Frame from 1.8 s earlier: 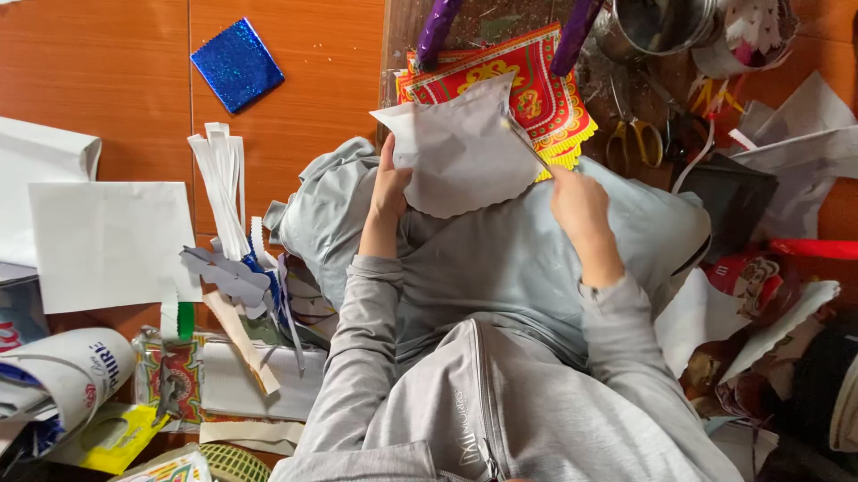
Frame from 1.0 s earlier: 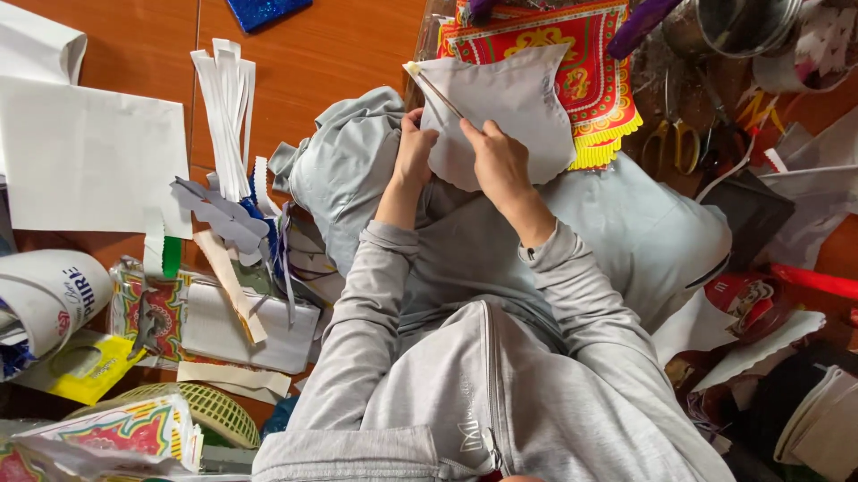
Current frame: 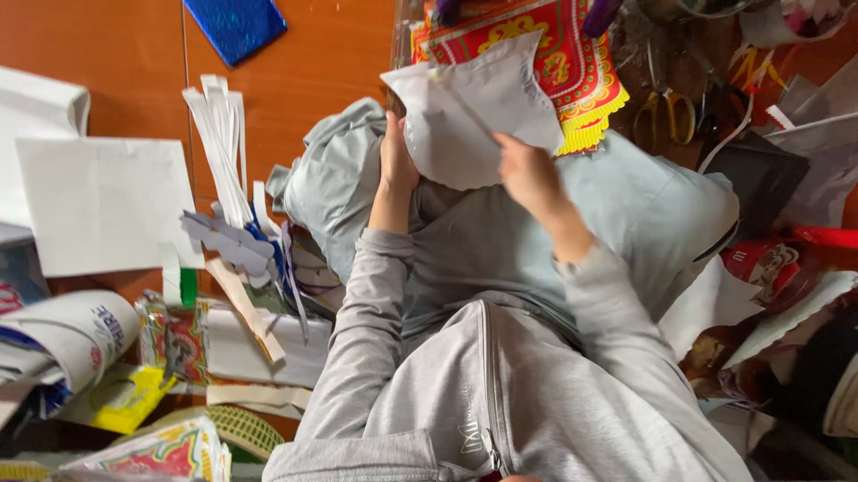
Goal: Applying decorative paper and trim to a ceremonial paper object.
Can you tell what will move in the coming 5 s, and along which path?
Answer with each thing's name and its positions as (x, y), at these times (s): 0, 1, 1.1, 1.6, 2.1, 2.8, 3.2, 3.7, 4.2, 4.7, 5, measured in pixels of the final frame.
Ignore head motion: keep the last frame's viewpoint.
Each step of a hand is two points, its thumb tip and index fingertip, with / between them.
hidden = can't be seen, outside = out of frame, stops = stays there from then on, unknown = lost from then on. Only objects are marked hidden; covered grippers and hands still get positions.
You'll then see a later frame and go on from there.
yellow and purple decorative paper with white back: (469, 118) (476, 119) (478, 124) (490, 132) (481, 128) (488, 146) (484, 152) (453, 126) (518, 142) outside outside
wooden glue stick with pale tip: (469, 111) (622, 76) (624, 89) (802, 54) (744, 61) stops
left hand: (389, 113)/(420, 106) (390, 112)/(421, 107) (392, 113)/(424, 107) (430, 137)/(432, 109) (433, 130)/(439, 88) (469, 138)/(463, 94) (503, 168)/(481, 115) (407, 91)/(407, 63) (377, 17)/(417, 17) outside outside
right hand: (506, 157)/(495, 132) (597, 114)/(588, 105) (605, 125)/(593, 116) (753, 87)/(753, 73) (477, 156)/(487, 119) (492, 95)/(488, 91) (471, 80)/(477, 78) (467, 142)/(471, 143) (593, 110)/(575, 95) outside outside

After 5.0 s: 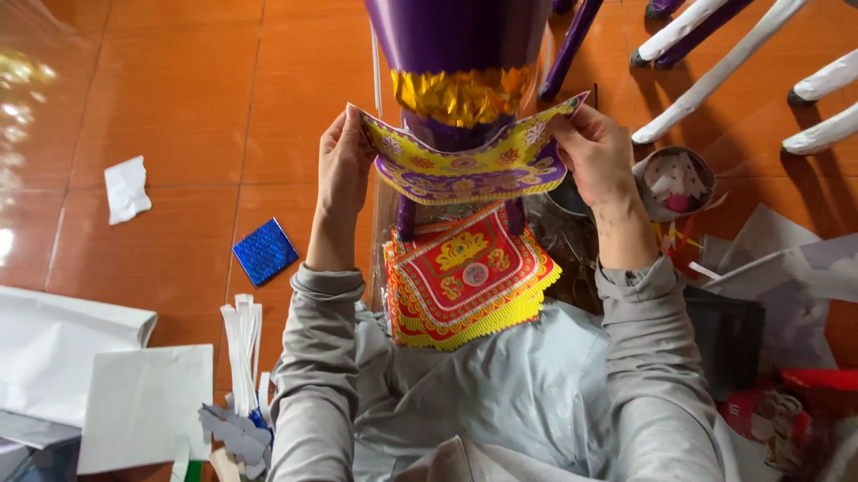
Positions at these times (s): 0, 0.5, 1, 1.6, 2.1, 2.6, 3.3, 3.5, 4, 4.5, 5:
yellow and purple decorative paper with white back: (465, 166) (469, 171) (477, 178) (473, 168) (469, 161) (442, 140) (426, 140) (429, 135) (417, 135) (410, 135) (406, 135)
purple paper horse with gold trim: (460, 80) (460, 80) (460, 80) (460, 80) (460, 80) (460, 80) (460, 80) (460, 80) (394, 49) (376, 51) (362, 63)
left hand: (347, 108)/(371, 126) (391, 97)/(393, 90) (392, 85)/(388, 52) (356, 73)/(357, 43) (306, 114)/(305, 98) (307, 213)/(307, 202) (394, 252)/(398, 236) (452, 226)/(465, 205) (463, 164)/(463, 107) (470, 143)/(470, 89) (471, 162)/(468, 107)
right hand: (556, 117)/(545, 115) (551, 91)/(544, 92) (547, 67)/(542, 65) (555, 77)/(552, 51) (525, 48)/(524, 49) (500, 145)/(504, 122) (477, 144)/(487, 118) (477, 147)/(490, 125) (478, 153)/(479, 130) stops

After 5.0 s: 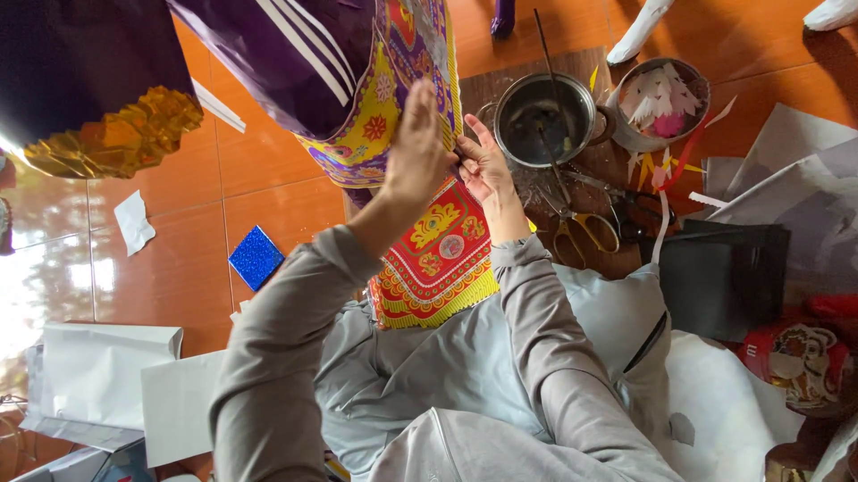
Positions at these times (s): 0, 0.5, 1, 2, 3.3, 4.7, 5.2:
yellow and purple decorative paper with white back: (378, 139) (389, 154) (398, 165) (367, 175) (431, 150) (398, 159) (402, 153)
purple paper horse with gold trim: (319, 74) (361, 96) (407, 87) (329, 100) (371, 79) (318, 100) (314, 104)
left hand: (449, 156)/(433, 98) (422, 250)/(417, 246) (385, 206)/(370, 196) (363, 194)/(377, 196) (371, 187)/(376, 167) (372, 180)/(301, 139) (368, 176)/(302, 135)
right hand: (463, 137)/(465, 116) (489, 112)/(480, 90) (452, 171)/(460, 125) (300, 163)/(336, 98) (368, 228)/(353, 182) (356, 203)/(355, 179) (366, 209)/(367, 187)

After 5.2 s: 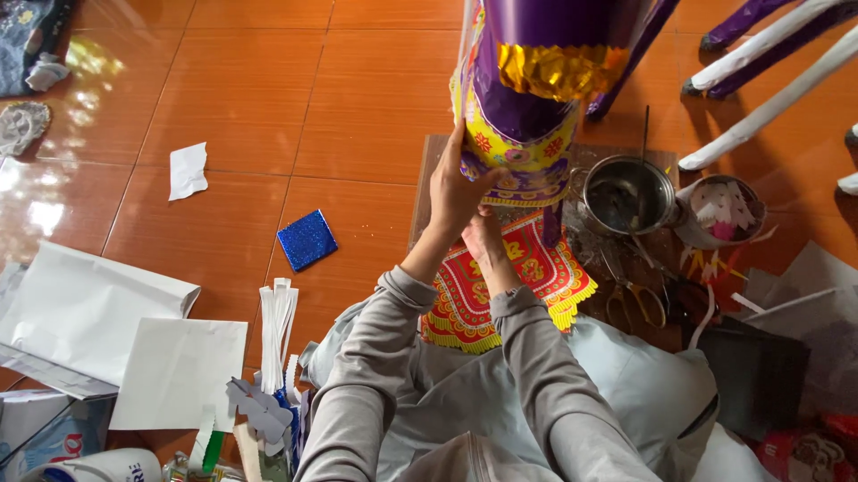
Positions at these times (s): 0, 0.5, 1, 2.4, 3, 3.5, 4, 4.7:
yellow and purple decorative paper with white back: (516, 161) (509, 168) (489, 155) stops
wooden glue stick with pale tip: (638, 246) (638, 246) (638, 246) (638, 246) (638, 246) (626, 229) (615, 212) (569, 234)
purple paper horse with gold trim: (526, 94) (524, 106) (496, 78) (477, 125) stops
left hand: (505, 173)/(459, 116) (493, 169)/(448, 123) (447, 186)/(433, 166) (455, 340)/(454, 339) (460, 339)/(458, 341) (460, 340)/(461, 336) (467, 338)/(467, 333) (427, 142)/(433, 107)
right hand: (459, 203)/(464, 182) (463, 218)/(464, 212) (542, 202)/(558, 188) (460, 375)/(446, 359) (462, 365)/(455, 352) (595, 238)/(608, 222) (626, 230)/(625, 228) (579, 265)/(570, 261)

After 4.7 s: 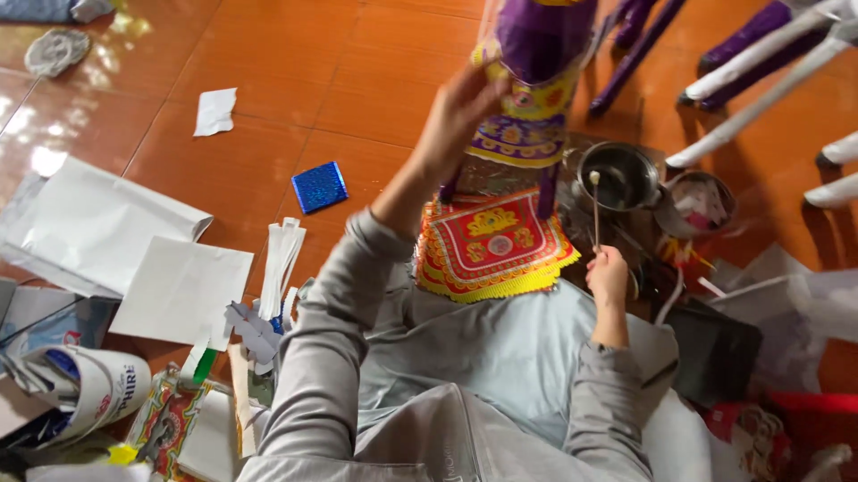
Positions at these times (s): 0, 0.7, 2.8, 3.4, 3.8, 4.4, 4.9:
yellow and purple decorative paper with white back: (520, 120) (512, 130) (482, 144) (517, 158) (541, 168) stops
wooden glue stick with pale tip: (597, 218) (628, 159) (663, 120) (662, 13) (752, 50) (682, 104) (834, 26)
purple paper horse with gold trim: (539, 60) (525, 57) (550, 126) (549, 102) (550, 99) (552, 92) (544, 103)
left hand: (501, 83)/(509, 55) (491, 20)/outside (542, 170)/(545, 102) (531, 165)/(522, 85) (521, 159)/(508, 86) stops
right hand: (601, 250)/(592, 247) (614, 227)/(603, 219) (723, 165)/(741, 146) (741, 154)/(753, 153) outside/(855, 110) outside/(846, 170) (849, 174)/(825, 160)

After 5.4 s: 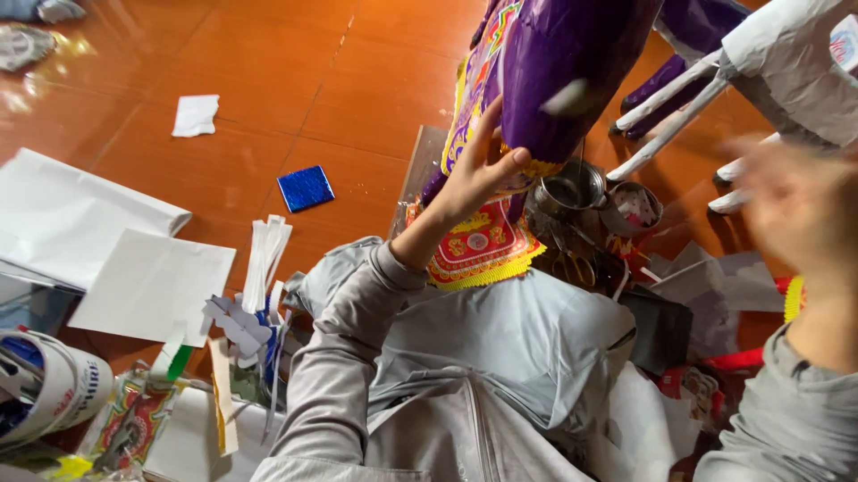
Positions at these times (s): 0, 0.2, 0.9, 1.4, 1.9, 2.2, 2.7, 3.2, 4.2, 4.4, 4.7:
wooden glue stick with pale tip: (657, 127) (640, 161) hidden hidden (604, 195) (594, 199) (599, 218) (546, 245) (563, 240) (569, 231) (564, 218)
purple paper horse with gold trim: (550, 87) (547, 82) (552, 90) (545, 100) (530, 101) (527, 91) (560, 99) (561, 118) (565, 127) (562, 128) (552, 129)
left hand: (522, 150)/(506, 91) (523, 150)/(506, 93) (527, 150)/(509, 90) (525, 150)/(505, 96) (500, 187)/(475, 136) (503, 226)/(495, 173) (529, 157)/(507, 100) (509, 140)/(521, 105) (495, 137)/(526, 108) (533, 178)/(525, 117) (539, 188)/(523, 116)
right hand: (744, 168)/(735, 149) (725, 163)/(725, 155) (777, 144)/(767, 135) (746, 147)/(738, 144) (621, 201)/(619, 198) (607, 209)/(604, 210) (600, 254)/(586, 248) (534, 310)/(532, 289) (547, 301)/(531, 289) (549, 291)/(538, 276) (551, 277)/(542, 268)

